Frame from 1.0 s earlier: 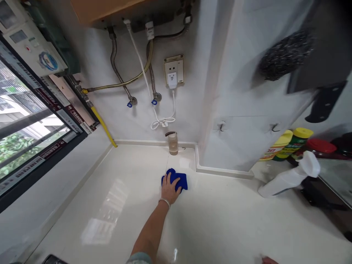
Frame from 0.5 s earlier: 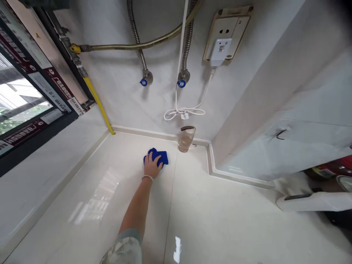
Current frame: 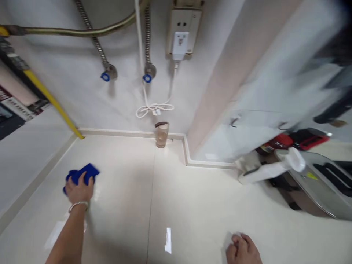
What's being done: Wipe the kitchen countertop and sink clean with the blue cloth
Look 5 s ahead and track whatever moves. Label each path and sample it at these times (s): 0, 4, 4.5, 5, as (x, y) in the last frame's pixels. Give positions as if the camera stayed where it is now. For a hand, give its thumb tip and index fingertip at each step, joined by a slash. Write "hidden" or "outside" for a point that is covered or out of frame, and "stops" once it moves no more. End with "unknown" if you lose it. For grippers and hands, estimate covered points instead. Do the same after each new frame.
blue cloth: (82, 177) (260, 240) (191, 228) (206, 240)
left hand: (92, 176)/(85, 173) outside/(269, 243) (191, 246)/(197, 228) (207, 262)/(215, 241)

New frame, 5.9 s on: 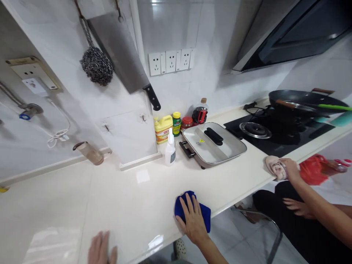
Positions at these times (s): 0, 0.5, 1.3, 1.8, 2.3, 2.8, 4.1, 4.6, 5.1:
blue cloth: (193, 212) (228, 185) (158, 219) (206, 217) outside (136, 262) (213, 214) (253, 194) (247, 197)
left hand: (113, 250)/(108, 231) (105, 254)/(98, 243) (103, 259)/(96, 247) outside outside outside unknown
right hand: (178, 215)/(181, 199) (214, 179)/(221, 173) (145, 240)/(142, 218) (194, 220)/(197, 206) outside/(117, 263) outside (211, 208)/(227, 206) (250, 182)/(261, 186) (243, 189)/(255, 190)

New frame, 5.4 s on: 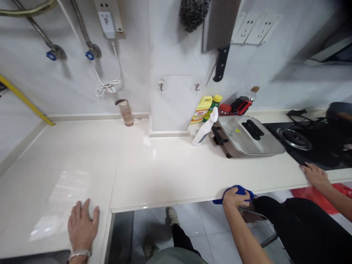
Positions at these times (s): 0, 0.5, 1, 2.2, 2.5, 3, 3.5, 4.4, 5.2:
blue cloth: (235, 194) (180, 203) (126, 219) (154, 184) (178, 161) (173, 147) (110, 184) (201, 179) (133, 154)
left hand: (95, 209)/(87, 201) (93, 214)/(86, 205) (89, 224)/(86, 211) (86, 223)/(85, 210) (88, 222)/(84, 209) (89, 222)/(83, 208) (88, 222)/(85, 210) (84, 232)/(79, 219) (87, 230)/(80, 218)
right hand: (234, 188)/(244, 192) (177, 196)/(190, 193) (120, 215)/(128, 201) (148, 192)/(148, 178) (170, 164)/(174, 155) (164, 145)/(172, 141) (100, 201)/(101, 183) (195, 186)/(200, 175) (125, 158)/(129, 148)

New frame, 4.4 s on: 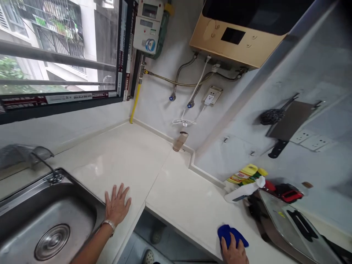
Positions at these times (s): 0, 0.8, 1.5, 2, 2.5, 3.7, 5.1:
blue cloth: (232, 238) (174, 170) (148, 193) (179, 210) (211, 228) (194, 221) (134, 203)
left hand: (128, 199)/(128, 188) (129, 200)/(130, 188) (127, 200)/(125, 188) (127, 204)/(124, 192) (128, 205)/(125, 192) (127, 200)/(125, 189) outside
right hand: (223, 239)/(230, 234) (168, 170)/(173, 164) (142, 204)/(139, 191) unknown

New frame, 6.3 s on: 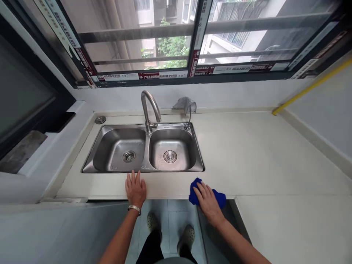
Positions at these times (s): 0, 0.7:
blue cloth: (206, 194) (133, 194)
left hand: (142, 180)/(139, 171) (115, 196)/(118, 187)
right hand: (202, 200)/(193, 188) (119, 200)/(117, 191)

